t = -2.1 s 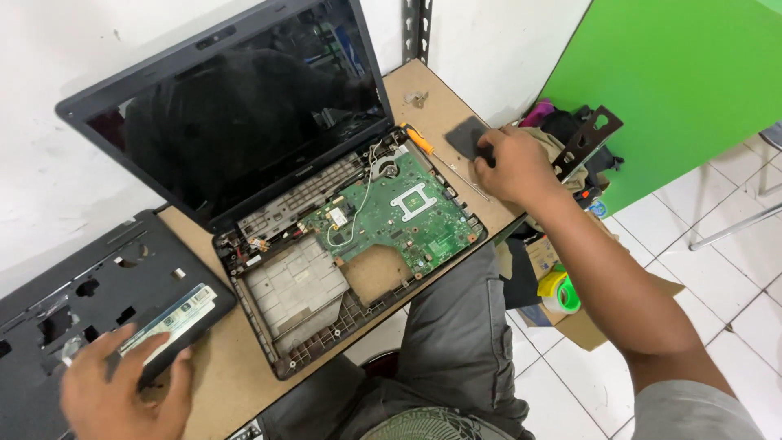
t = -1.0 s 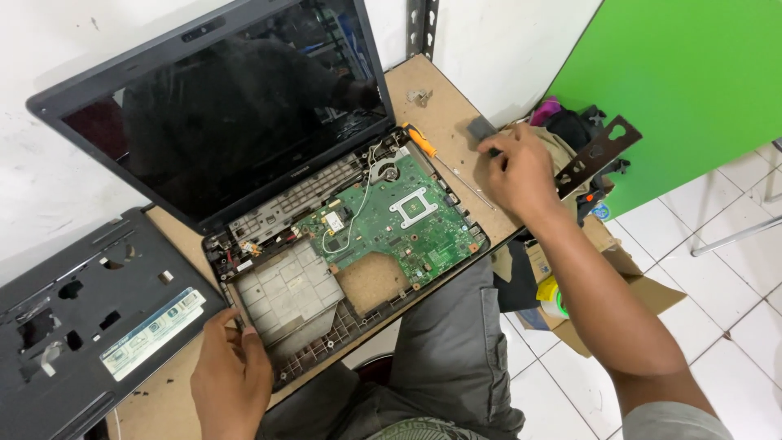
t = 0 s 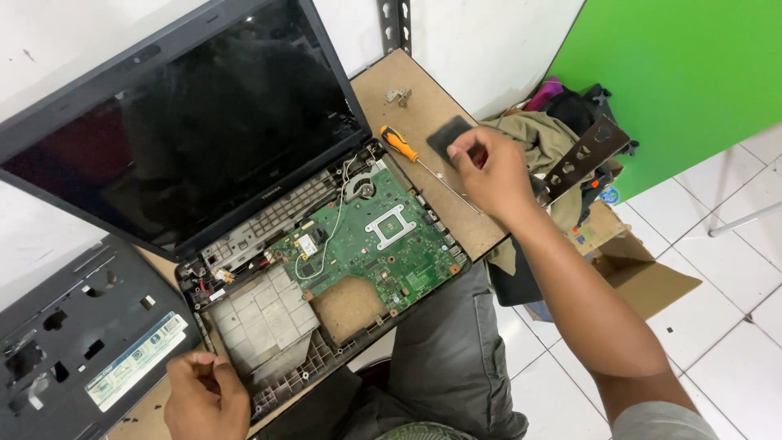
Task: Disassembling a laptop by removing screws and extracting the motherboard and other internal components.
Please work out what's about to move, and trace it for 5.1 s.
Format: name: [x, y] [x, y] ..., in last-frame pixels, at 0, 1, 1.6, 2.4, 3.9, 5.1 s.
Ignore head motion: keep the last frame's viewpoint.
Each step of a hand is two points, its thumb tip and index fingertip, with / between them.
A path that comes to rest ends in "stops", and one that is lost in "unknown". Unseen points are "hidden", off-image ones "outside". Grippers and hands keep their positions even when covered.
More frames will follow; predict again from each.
left hand: [220, 359]/[212, 363] [216, 368]/[219, 364] [215, 364]/[217, 362] [218, 363]/[215, 360] [279, 370]/[295, 349] [276, 348]/[287, 339]
right hand: [452, 149]/[455, 157] [450, 92]/[449, 91] [440, 69]/[434, 75] [440, 157]/[428, 166] [316, 336]/[287, 344] [335, 348]/[306, 275]

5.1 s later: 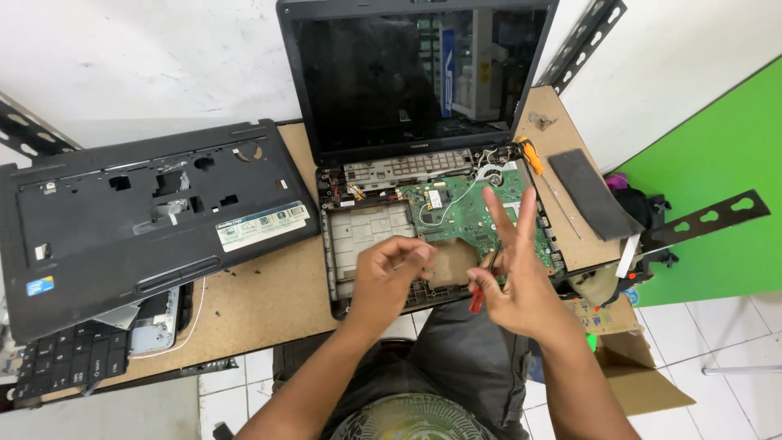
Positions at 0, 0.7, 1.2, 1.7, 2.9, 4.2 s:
red-handled screwdriver: [481, 288] [460, 321] [465, 285] [440, 291] [421, 272] [443, 289]
left hand: [428, 252]/[435, 250] [469, 283]/[473, 293] [408, 268]/[415, 265] [399, 280]/[411, 280] [374, 276]/[387, 268] [388, 290]/[396, 288]
right hand: [482, 271]/[538, 188] [448, 316]/[483, 236] [460, 284]/[445, 274] [436, 287]/[439, 277] [451, 272]/[429, 237] [442, 291]/[422, 283]

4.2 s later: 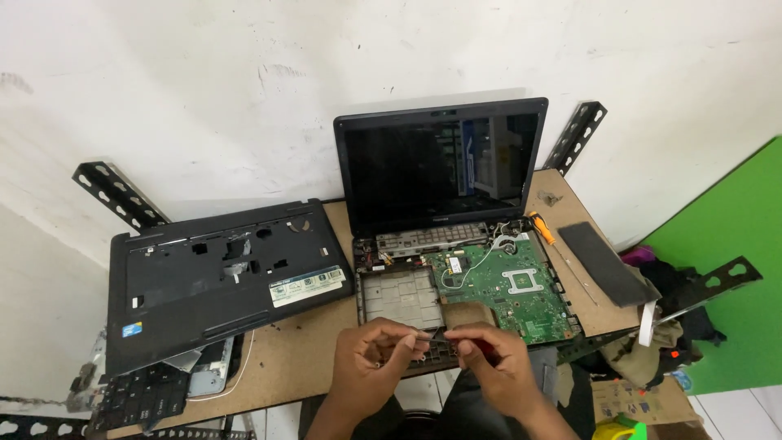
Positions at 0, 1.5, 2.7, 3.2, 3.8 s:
red-handled screwdriver: [464, 340] [482, 331] [497, 222] stops
left hand: [416, 336]/[422, 336] [426, 326]/[435, 322] [506, 335]/[493, 302] stops
right hand: [463, 343]/[446, 338] [480, 340]/[475, 326] [488, 220]/[490, 230] stops

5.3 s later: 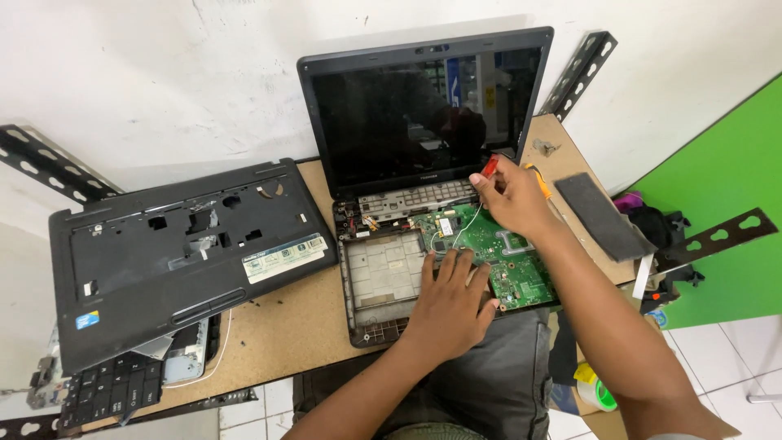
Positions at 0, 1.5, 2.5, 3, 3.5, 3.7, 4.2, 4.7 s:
left hand: [495, 302]/[485, 268] [498, 169]/[496, 162] [493, 176]/[494, 167] [493, 171]/[491, 161] [491, 170]/[486, 161] [496, 172]/[488, 166] [493, 171]/[492, 163] [497, 174]/[490, 173]
right hand: [477, 178]/[484, 187] [480, 189]/[489, 191] [479, 190]/[488, 196] [475, 195]/[482, 194] [472, 192]/[478, 191] [473, 197]/[475, 192] stops

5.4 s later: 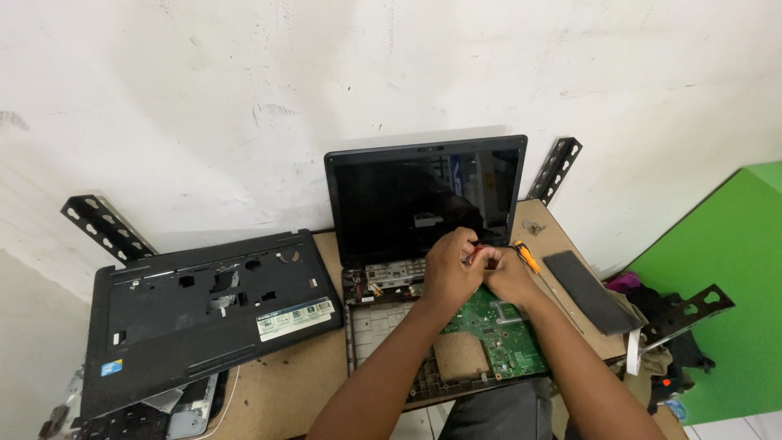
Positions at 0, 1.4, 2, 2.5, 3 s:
right hand: [471, 275]/[473, 272] [471, 260]/[465, 257] [469, 264]/[479, 262] [470, 260]/[471, 259] [474, 263]/[478, 260]

